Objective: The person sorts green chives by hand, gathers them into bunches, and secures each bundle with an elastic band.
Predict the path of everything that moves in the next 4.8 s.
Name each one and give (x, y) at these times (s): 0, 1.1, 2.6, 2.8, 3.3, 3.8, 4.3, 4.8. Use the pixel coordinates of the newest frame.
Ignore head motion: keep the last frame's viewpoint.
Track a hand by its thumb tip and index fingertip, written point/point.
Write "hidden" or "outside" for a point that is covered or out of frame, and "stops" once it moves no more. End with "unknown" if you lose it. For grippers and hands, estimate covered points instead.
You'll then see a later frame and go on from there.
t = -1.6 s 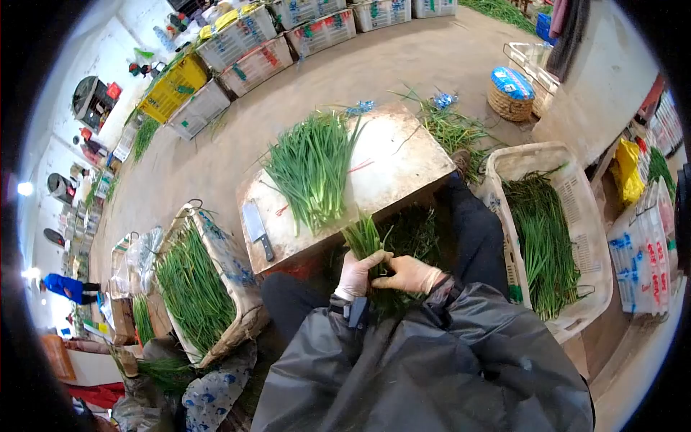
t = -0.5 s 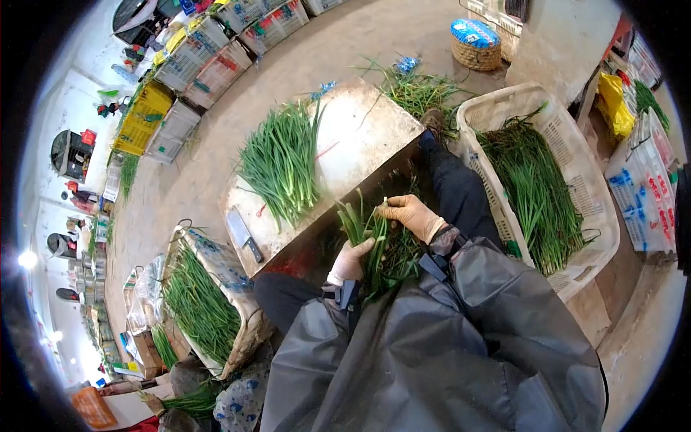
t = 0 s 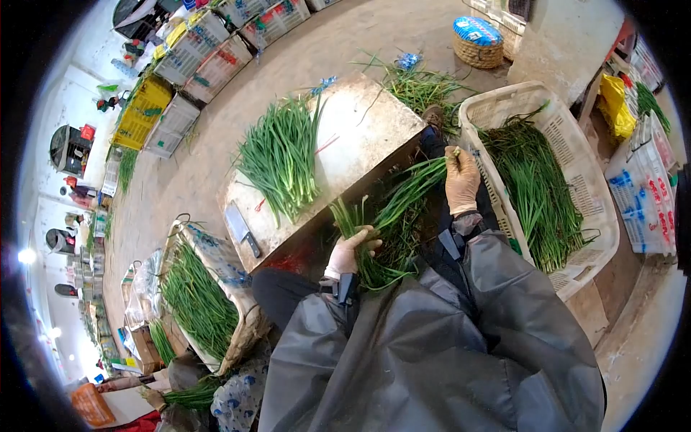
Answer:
bunch of green chives: (397, 207) (389, 232) (384, 237) (386, 238) (414, 208) (410, 215) (384, 221) (381, 222)
left hand: (365, 232)/(370, 227) (366, 230)/(369, 227) (371, 222)/(370, 226) (374, 227)/(372, 231) (353, 256)/(346, 251) (379, 221)/(367, 204) (397, 233)/(393, 223) (392, 235)/(389, 226)
right hand: (447, 152)/(450, 151) (400, 178)/(395, 182) (365, 212)/(375, 215) (369, 205)/(376, 215) (435, 150)/(430, 167) (407, 165)/(406, 185) (407, 176)/(390, 174) (387, 195)/(395, 199)

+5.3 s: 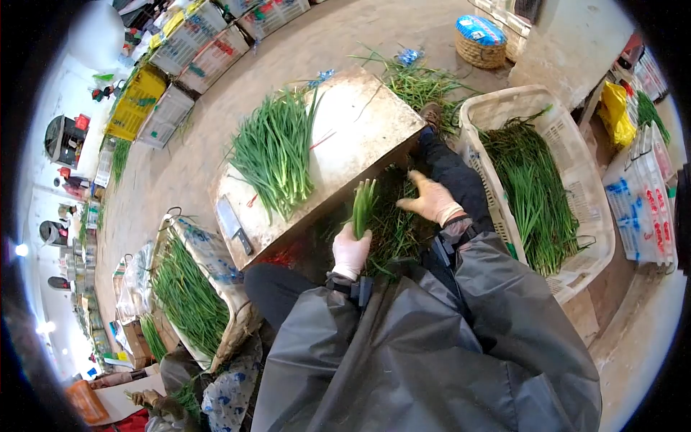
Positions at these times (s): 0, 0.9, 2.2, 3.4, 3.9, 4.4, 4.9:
bunch of green chives: (361, 218) (357, 233) (356, 210) (375, 209) (366, 210) (257, 212) (249, 167)
bunch of green chives: hidden hidden (529, 210) (536, 220) (539, 216) (539, 228) (538, 226)
left hand: (367, 230)/(361, 221) (355, 238)/(359, 227) (371, 225)/(371, 226) (389, 226)/(388, 226) (381, 228)/(377, 224) (247, 217)/(249, 207) (252, 169)/(251, 168)
right hand: (400, 200)/(413, 171) (417, 175)/(417, 174) (525, 243)/(522, 240) (543, 255)/(550, 254) (556, 246)/(563, 242) (550, 255)/(560, 251) (548, 262)/(557, 253)

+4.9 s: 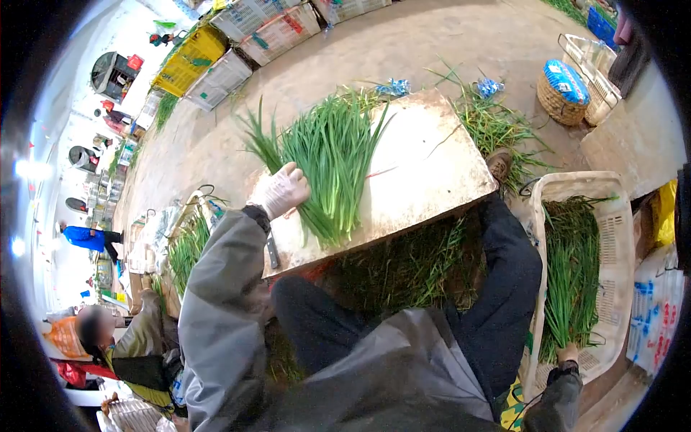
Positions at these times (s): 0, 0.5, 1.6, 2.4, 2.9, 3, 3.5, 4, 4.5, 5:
bunch of green chives: (561, 313) (562, 318) (563, 311) (649, 288) (455, 225) (406, 231) (386, 241) (381, 242) (382, 242) (375, 242)
left hand: (297, 192)/(296, 192) (300, 167)/(311, 154) (276, 160)/(279, 161) (302, 237)/(299, 230) (394, 269)/(407, 268) (394, 267)/(410, 272) (384, 256)/(400, 263) (387, 264)/(395, 262) (381, 259)/(400, 259) (386, 265)/(401, 263)
right hand: (556, 351)/(568, 344) (558, 353)/(569, 345) (566, 351)/(572, 345) (635, 316)/(628, 319) (434, 257)/(431, 261) (403, 270)/(401, 271) (397, 307)/(400, 291) (417, 291)/(423, 284) (399, 292)/(402, 296) (391, 286)/(397, 285)

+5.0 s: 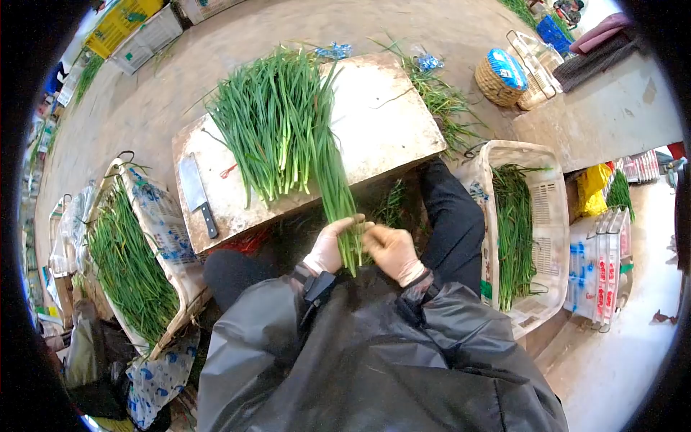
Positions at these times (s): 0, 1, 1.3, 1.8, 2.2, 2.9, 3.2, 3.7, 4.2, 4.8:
left hand: (348, 219)/(362, 216) (338, 218)/(348, 227) (339, 217)/(352, 222) (334, 215)/(354, 223) (333, 213)/(355, 220) (334, 215)/(356, 221) (329, 212)/(356, 215) (327, 211)/(358, 215) (330, 211)/(353, 211) (330, 211)/(360, 213)
right hand: (363, 238)/(367, 238) (399, 258)/(397, 254) (388, 238)/(389, 228) (355, 226)/(358, 222) (368, 231)/(370, 212) (354, 234)/(353, 227) (360, 213)/(362, 208) (427, 177)/(426, 176) (350, 242)/(353, 232) (383, 217)/(386, 198)

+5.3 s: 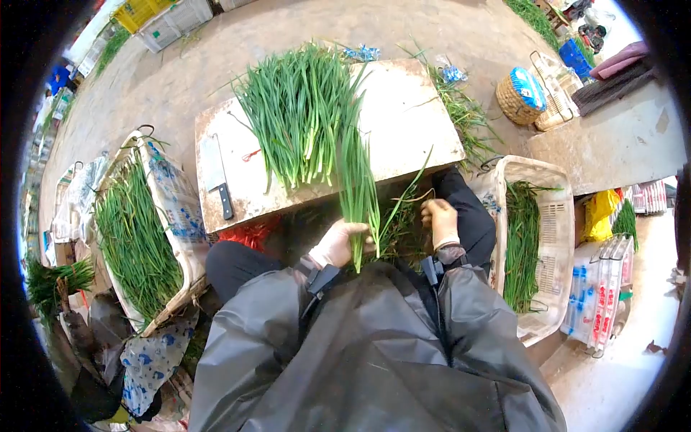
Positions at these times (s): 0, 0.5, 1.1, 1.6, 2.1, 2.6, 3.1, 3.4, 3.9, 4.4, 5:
bunch of green chives: (358, 194) (359, 195) (395, 181) (481, 163) (397, 190) (394, 197) (396, 186) (390, 195) (384, 197) (378, 195) (402, 208)
left hand: (366, 226)/(371, 220) (367, 224)/(371, 217) (366, 201)/(365, 203) (382, 207)/(387, 209) (394, 208)/(411, 215) (395, 229)/(400, 219) (384, 234)/(381, 215) (388, 234)/(390, 224) (389, 234)/(390, 225) (377, 229)/(377, 222) (377, 238)/(381, 221)
right hand: (428, 200)/(422, 203) (364, 237)/(369, 245) (389, 229)/(379, 230) (481, 194)/(464, 197) (400, 245)/(378, 253) (378, 265)/(377, 274) (383, 183)/(398, 171) (426, 177)/(426, 179) (412, 205)/(403, 212) (411, 207)/(408, 216) (421, 210)/(421, 215)

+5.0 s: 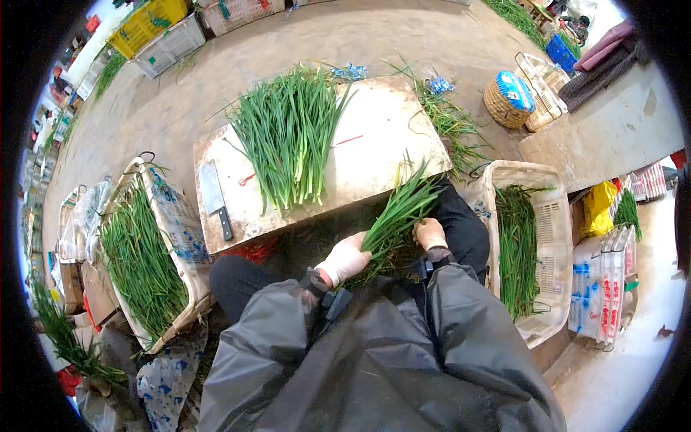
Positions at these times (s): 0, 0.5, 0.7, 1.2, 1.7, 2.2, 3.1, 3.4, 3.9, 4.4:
left hand: (368, 252)/(372, 235) (362, 249)/(361, 228) (359, 251)/(358, 226) (357, 253)/(357, 223) (358, 254)/(360, 223) (375, 258)/(374, 232) (374, 264)/(372, 236) (388, 262)/(388, 237) (378, 261)/(376, 229) (379, 248)/(383, 230)
right hand: (412, 222)/(413, 228) (399, 192)/(409, 185) (387, 204)/(406, 192) (404, 208)/(421, 193) (393, 198)/(393, 195) (407, 195)/(404, 194) (429, 205)/(427, 202) (436, 205)/(435, 203) (422, 226)/(427, 219) (470, 204)/(468, 200)

